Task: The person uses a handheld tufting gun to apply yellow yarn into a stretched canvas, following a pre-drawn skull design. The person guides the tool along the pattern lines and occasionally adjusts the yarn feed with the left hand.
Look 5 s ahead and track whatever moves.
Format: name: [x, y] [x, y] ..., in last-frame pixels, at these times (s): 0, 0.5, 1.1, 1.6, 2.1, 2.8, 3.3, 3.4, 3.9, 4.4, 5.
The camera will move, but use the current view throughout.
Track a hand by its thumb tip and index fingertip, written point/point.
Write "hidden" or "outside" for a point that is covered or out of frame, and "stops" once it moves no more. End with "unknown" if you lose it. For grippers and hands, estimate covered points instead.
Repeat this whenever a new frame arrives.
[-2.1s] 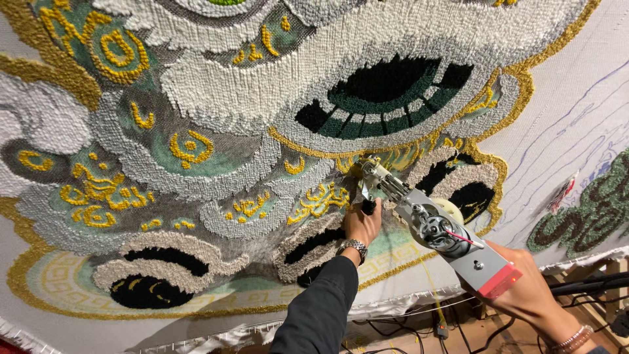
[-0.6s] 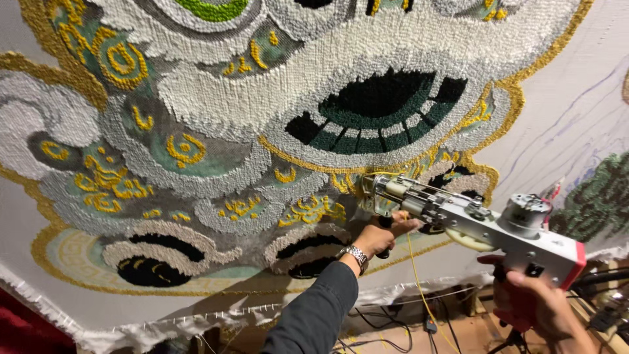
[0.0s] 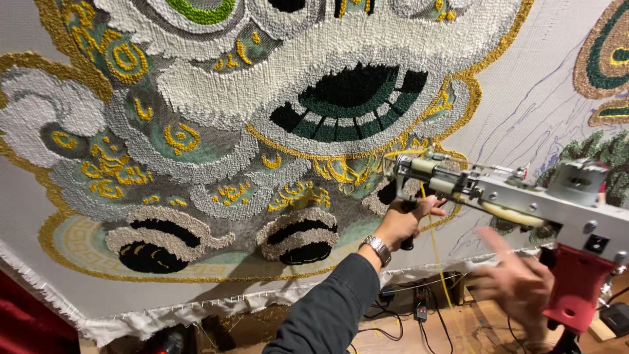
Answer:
grey and red tufting gun: [531, 206] [452, 140] [386, 229] [355, 255] [372, 232] [437, 238] [436, 242] [435, 243] [443, 245] [442, 249] [454, 255]
yellow yarn strand: [437, 258] [437, 259] [581, 148] [454, 200] [332, 307] [356, 296] [359, 283] [360, 284] [365, 285] [365, 284] [378, 205]
left hand: [434, 199]/[441, 207] [362, 147]/[369, 158] [324, 227]/[331, 233] [303, 250]/[304, 260] [318, 236]/[329, 245] [370, 239]/[376, 231] [374, 238]/[373, 236] [370, 238]/[373, 237] [373, 244]/[375, 246] [373, 247]/[375, 248] [345, 221]/[358, 208]
right hand: [501, 264]/[463, 241] [515, 275]/[523, 287] [510, 103]/[500, 115] [454, 155]/[451, 161] [438, 293]/[406, 265] [470, 266]/[464, 268] [467, 272]/[461, 274] [468, 272]/[461, 275] [473, 275]/[465, 277] [471, 285]/[465, 283] [493, 291]/[476, 284]

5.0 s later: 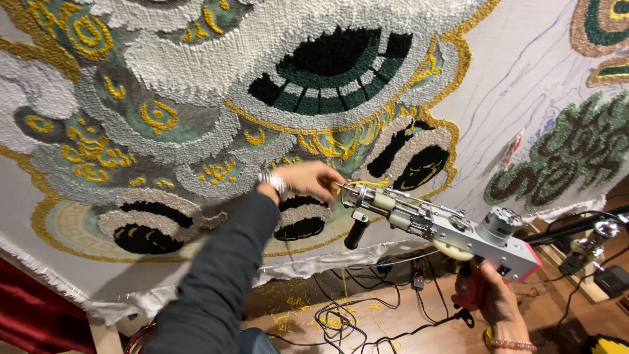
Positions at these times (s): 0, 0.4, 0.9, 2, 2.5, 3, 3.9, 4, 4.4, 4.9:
grey and red tufting gun: [447, 231] [424, 217] [431, 207] [427, 195] [419, 190] [411, 187] [377, 178] stops
yellow yarn strand: [362, 184] [384, 156] [352, 163] [349, 251] [347, 249] [341, 248] [332, 236] [333, 235] [332, 242] [332, 247]
left hand: [331, 201]/[346, 188] [407, 138]/[413, 136] [323, 161]/[338, 164] [364, 201]/[362, 198] [360, 191]/[358, 197] [357, 189]/[355, 195] [345, 173]/[340, 175] [345, 172]/[342, 172] [345, 176]/[344, 174] [323, 160]/[339, 165]
right hand: [485, 267]/[469, 260] [464, 246]/[450, 245] [468, 239]/[452, 240] [450, 227]/[443, 232] [440, 219]/[434, 228] [429, 214]/[428, 223] [376, 214]/[382, 196] [375, 213]/[381, 193] [372, 216]/[380, 200] [370, 212]/[376, 200]

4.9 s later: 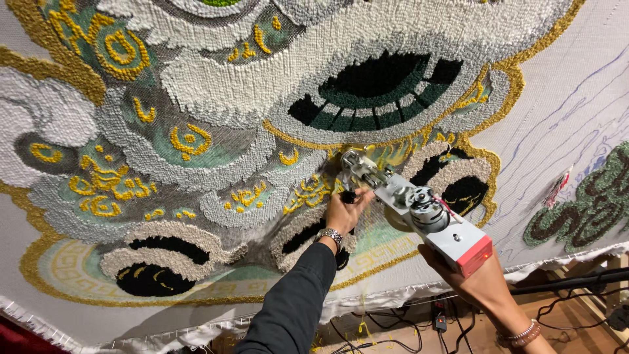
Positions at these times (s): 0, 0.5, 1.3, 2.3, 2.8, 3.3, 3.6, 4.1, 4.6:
grey and red tufting gun: [413, 205] [417, 206] [446, 212] [478, 234] [467, 235] [458, 232] [468, 238] [481, 244] [483, 244]
yellow yarn strand: [360, 280] [354, 281] [385, 256] [401, 281] [385, 288] [380, 285] [384, 285] [407, 271] [407, 271]
left hand: [348, 185]/[364, 190] [367, 193]/[364, 193] [377, 218]/[382, 201] [410, 231]/[410, 231] [400, 237]/[398, 242] [391, 236]/[388, 242] [402, 236]/[395, 239] [403, 220]/[393, 225] [369, 179]/[366, 184]
right hand: [424, 251]/[428, 237] [421, 251]/[427, 261] [476, 255]/[457, 258] [511, 282]/[485, 282] [499, 280]/[474, 280] [489, 276]/[468, 279] [499, 283]/[482, 287] [514, 293]/[486, 288] [516, 292]/[504, 298]

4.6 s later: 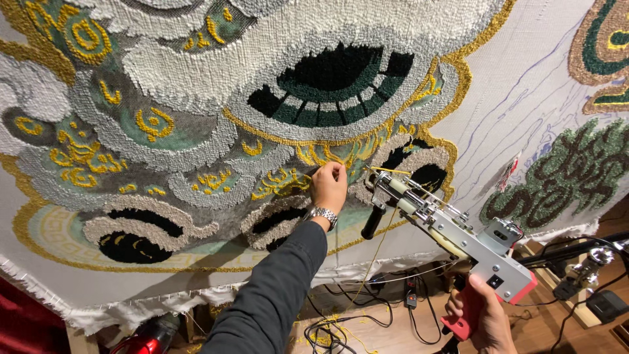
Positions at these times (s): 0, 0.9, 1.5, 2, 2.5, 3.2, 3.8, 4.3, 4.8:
grey and red tufting gun: [448, 231] [448, 230] [442, 232] [454, 243] [453, 238] [450, 238] [447, 236] [447, 235] [451, 221]
yellow yarn strand: [375, 254] [375, 254] [366, 263] [368, 255] [377, 254] [375, 260] [366, 268] [361, 266] [364, 263]
left hand: [343, 167]/[340, 171] [354, 196]/[354, 199] [386, 226]/[380, 228] [363, 214]/[371, 192] [354, 182]/[360, 179] [327, 177]/[345, 173] [386, 233]/[379, 238] [371, 235]/[362, 240] [383, 219]/[368, 224]
right hand: [473, 277]/[464, 283] [472, 275]/[456, 277] [474, 278]/[449, 277] [497, 294]/[464, 285] [492, 290]/[470, 279] [488, 291]/[466, 286] [486, 286]/[472, 285] [485, 286]/[460, 276] [476, 264]/[463, 269]

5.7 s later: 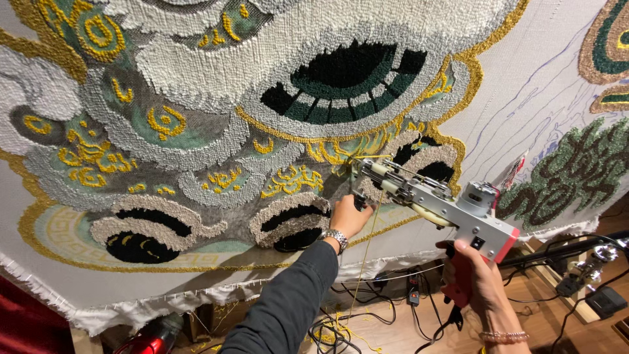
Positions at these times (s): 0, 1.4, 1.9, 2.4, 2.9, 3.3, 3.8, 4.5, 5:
grey and red tufting gun: [440, 206] [399, 192] [395, 196] [402, 200] [403, 201] [405, 202] [406, 200] [401, 194] [410, 196]
yellow yarn strand: [366, 254] [357, 238] [355, 234] [363, 240] [371, 238] [359, 242] [365, 242] [376, 246] [347, 259]
left hand: [372, 206]/[363, 209] [348, 185]/[340, 195] [343, 185]/[342, 197] [343, 188]/[346, 200] [342, 186]/[347, 198] [341, 182]/[346, 193] [347, 189]/[345, 189] [344, 183]/[341, 195] [352, 183]/[345, 193]
right hand: [459, 243]/[447, 250] [404, 235]/[411, 218] [413, 240]/[422, 227] [421, 243]/[429, 218] [423, 244]/[433, 220] [426, 244]/[435, 214] [427, 243]/[432, 210] [405, 240]/[414, 230] [415, 242]/[417, 239]

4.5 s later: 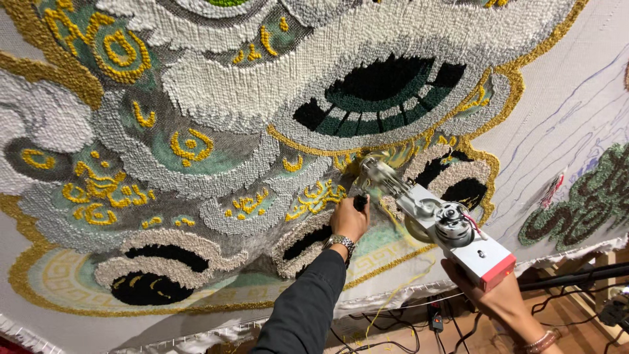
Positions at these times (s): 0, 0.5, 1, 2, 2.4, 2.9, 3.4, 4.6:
grey and red tufting gun: [432, 214] [440, 216] [490, 225] [482, 228] [473, 219] [441, 214] [435, 216] [441, 213]
yellow yarn strand: [408, 270] [377, 286] [409, 268] [393, 271] [390, 271] [377, 266] [380, 263] [388, 262]
left hand: [366, 202]/[362, 215] [375, 202]/[366, 212] [417, 224]/[419, 224] [402, 234]/[405, 236] [404, 223]/[395, 231] [392, 208]/[380, 207] [369, 205]/[379, 199] [393, 203]/[381, 197]
right hand: [447, 266]/[453, 255] [453, 267]/[452, 262] [525, 270]/[501, 270] [512, 268]/[489, 266] [497, 260]/[490, 267] [467, 261]/[479, 253] [476, 264]/[481, 239] [459, 258]/[467, 246]

